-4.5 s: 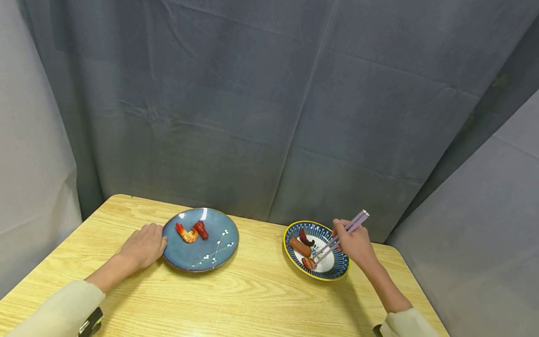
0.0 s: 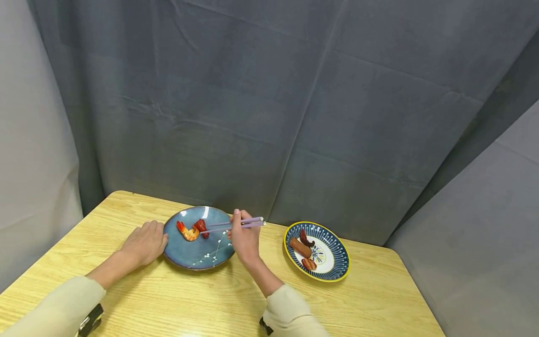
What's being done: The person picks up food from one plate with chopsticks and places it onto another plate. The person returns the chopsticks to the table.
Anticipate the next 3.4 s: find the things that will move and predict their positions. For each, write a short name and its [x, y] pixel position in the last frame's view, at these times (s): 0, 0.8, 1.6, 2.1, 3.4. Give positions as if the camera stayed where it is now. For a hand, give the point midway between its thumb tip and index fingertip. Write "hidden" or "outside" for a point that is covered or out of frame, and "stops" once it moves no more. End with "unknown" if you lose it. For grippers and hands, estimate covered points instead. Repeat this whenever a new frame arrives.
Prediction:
pair of purple chopsticks: [231, 226] [232, 227] [244, 226] [255, 224] [294, 225]
small red chicken drumstick: [201, 227] [203, 226] [212, 225] [222, 223] [257, 219]
right hand: [242, 215] [241, 216] [254, 215] [265, 213] [303, 213]

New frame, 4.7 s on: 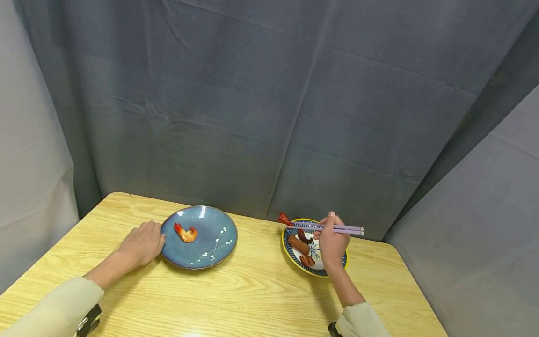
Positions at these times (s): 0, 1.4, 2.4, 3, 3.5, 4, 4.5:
pair of purple chopsticks: [325, 228] [349, 240] [355, 242] stops
small red chicken drumstick: [286, 220] [309, 230] [317, 234] [319, 236] stops
right hand: [332, 217] [355, 227] [361, 230] stops

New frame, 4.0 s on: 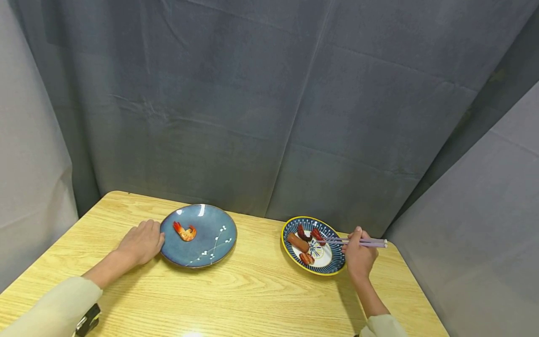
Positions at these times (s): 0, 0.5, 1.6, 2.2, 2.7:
pair of purple chopsticks: [352, 242] [354, 239] [331, 229] [310, 225] [289, 224]
right hand: [360, 230] [361, 228] [337, 217] [317, 214] [295, 212]

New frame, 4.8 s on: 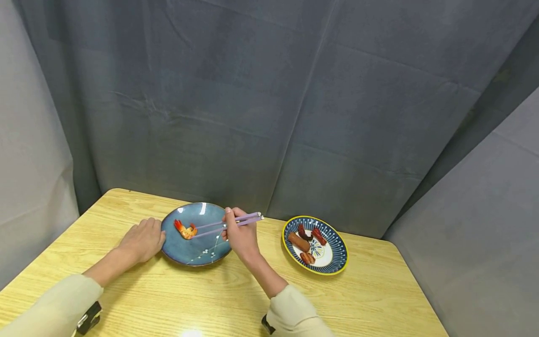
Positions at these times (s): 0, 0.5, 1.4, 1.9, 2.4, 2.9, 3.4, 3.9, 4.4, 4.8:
pair of purple chopsticks: [227, 225] [222, 225] [220, 224] [217, 220] [212, 221] [213, 219] [220, 220] [229, 220] [242, 218] [254, 219]
orange shrimp with red tail: [185, 231] [185, 231] [187, 232] [189, 233] [189, 232] [190, 232] [195, 233] [203, 230] [213, 227] [223, 226]
right hand: [233, 214] [229, 215] [225, 214] [223, 210] [218, 211] [220, 210] [227, 210] [238, 208] [249, 206] [261, 206]

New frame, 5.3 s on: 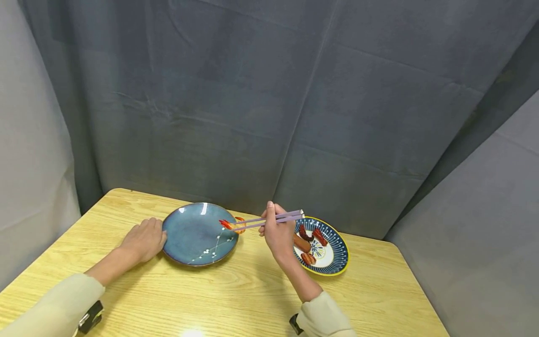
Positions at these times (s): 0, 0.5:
pair of purple chopsticks: [267, 221] [281, 222]
orange shrimp with red tail: [234, 227] [249, 226]
right hand: [274, 209] [287, 210]

